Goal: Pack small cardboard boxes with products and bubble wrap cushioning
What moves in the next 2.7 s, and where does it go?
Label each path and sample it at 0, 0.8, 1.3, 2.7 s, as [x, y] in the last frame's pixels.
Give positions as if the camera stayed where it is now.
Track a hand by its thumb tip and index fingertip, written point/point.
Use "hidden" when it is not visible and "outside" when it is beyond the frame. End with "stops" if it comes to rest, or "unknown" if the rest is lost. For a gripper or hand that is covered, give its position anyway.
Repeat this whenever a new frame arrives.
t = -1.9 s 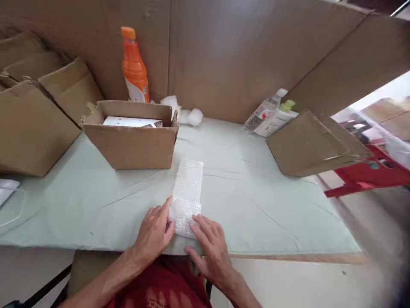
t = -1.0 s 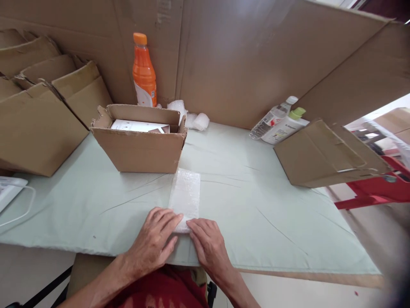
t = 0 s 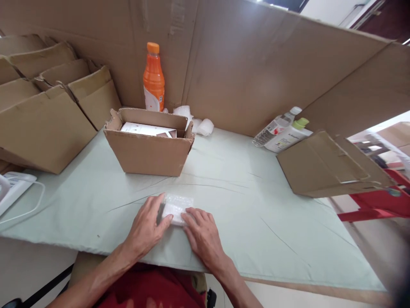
bubble wrap strip: [177, 210] [177, 219] [192, 126] hidden
left hand: [167, 214]/[165, 196] [165, 215]/[165, 193] [154, 176]/[158, 171] [131, 157]/[126, 147]
right hand: [188, 225]/[181, 216] [185, 219]/[181, 214] [198, 120]/[202, 125] [184, 159]/[185, 154]

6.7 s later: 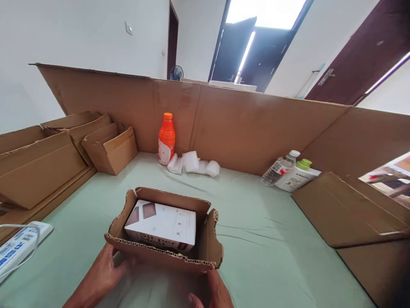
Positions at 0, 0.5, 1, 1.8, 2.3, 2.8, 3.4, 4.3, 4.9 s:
cardboard box with white carton: [165, 233] [174, 189] [173, 189] [172, 188] [175, 188] [171, 188] [173, 181] stops
bubble wrap strip: [190, 162] [190, 162] [191, 159] [217, 202] [218, 196] [206, 244] [206, 244] [214, 276] [206, 303]
left hand: [133, 251]/[127, 227] [158, 200]/[150, 190] [155, 205]/[146, 193] [153, 203]/[143, 188] [151, 201]/[143, 188] [151, 204]/[143, 188] [149, 200]/[137, 184] [187, 284]/[194, 251] [178, 307]/[187, 271]
right hand: [195, 295]/[200, 256] [206, 221]/[198, 205] [189, 157]/[190, 149] [236, 225]/[232, 223] [216, 194]/[224, 189] [225, 247]/[223, 233] [206, 212]/[204, 202] [225, 307]/[219, 289] outside

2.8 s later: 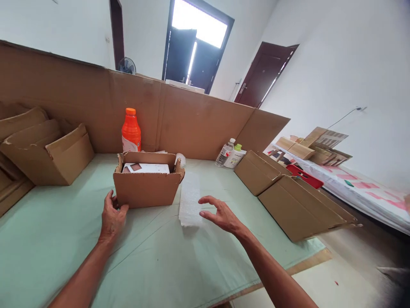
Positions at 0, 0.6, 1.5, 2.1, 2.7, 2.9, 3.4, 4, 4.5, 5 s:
bubble wrap strip: [190, 201] [190, 201] [196, 229] [192, 244] [186, 254] [184, 248] [186, 255] [185, 263] [186, 258] [186, 150]
left hand: [128, 202]/[115, 189] [125, 198]/[107, 187] [177, 254]/[177, 229] [173, 274]/[175, 244] [171, 277]/[174, 246] [173, 264]/[172, 241] [174, 261]/[171, 237] [176, 271]/[172, 240] [173, 272]/[178, 239] [150, 212]/[152, 199]
right hand: [201, 214]/[198, 205] [182, 195]/[179, 188] [207, 253]/[202, 243] [206, 267]/[200, 259] [199, 273]/[193, 261] [195, 278]/[188, 266] [193, 275]/[189, 259] [189, 283]/[189, 244] [192, 264]/[185, 241] [192, 148]/[194, 141]

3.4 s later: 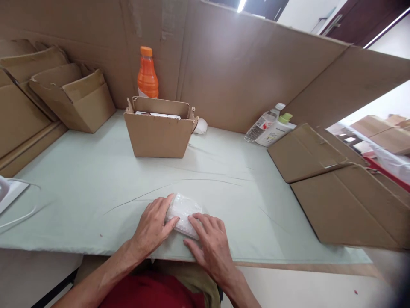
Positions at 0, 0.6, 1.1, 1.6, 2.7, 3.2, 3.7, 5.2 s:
cardboard box with white carton: [160, 129] [160, 129] [160, 129] [160, 129] [160, 132] [210, 168] hidden [296, 149]
bubble wrap strip: [185, 215] [182, 220] [186, 217] [206, 102] [244, 168] [244, 168] [244, 168] hidden
left hand: [174, 216]/[174, 196] [173, 225]/[173, 198] [172, 224]/[181, 200] [158, 169]/[163, 159] [137, 147]/[124, 132] [177, 171]/[172, 157] [184, 176]/[174, 161] [134, 140]/[136, 125]
right hand: [190, 232]/[188, 219] [183, 237]/[190, 206] [190, 224]/[186, 202] [212, 94]/[218, 84] [190, 143]/[193, 134] [230, 200]/[237, 185] unknown

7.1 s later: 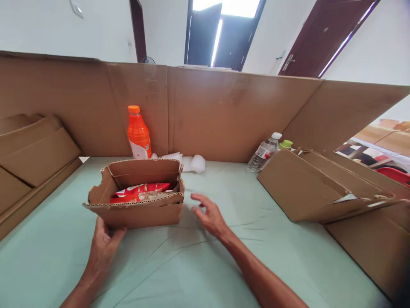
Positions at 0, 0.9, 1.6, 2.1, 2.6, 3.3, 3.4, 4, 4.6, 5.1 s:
bubble wrap strip: [198, 163] [229, 204] [196, 283] outside outside [206, 276] [205, 276] [205, 271] [196, 275] [192, 279]
left hand: [127, 221]/[115, 207] [117, 259]/[80, 234] outside/[167, 296] outside outside [193, 277]/[191, 262] [191, 293]/[187, 262] outside outside/[196, 289] outside/[190, 283]
right hand: [195, 207]/[189, 195] [239, 203]/[226, 201] [231, 238]/[229, 224] [220, 229]/[215, 209] [209, 258]/[201, 236] outside/[222, 274] outside/[217, 273] outside outside outside

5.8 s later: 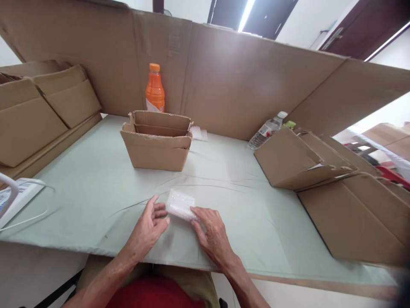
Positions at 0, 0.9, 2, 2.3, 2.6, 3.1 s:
bubble wrap strip: [181, 204] [180, 229] [164, 156] [160, 138] [157, 146] hidden
left hand: [170, 216]/[160, 195] [172, 225]/[174, 198] [137, 157]/[140, 141] [136, 157]/[138, 141] [136, 157]/[136, 141] [139, 151]/[121, 138]
right hand: [193, 220]/[187, 211] [197, 217]/[193, 198] unknown

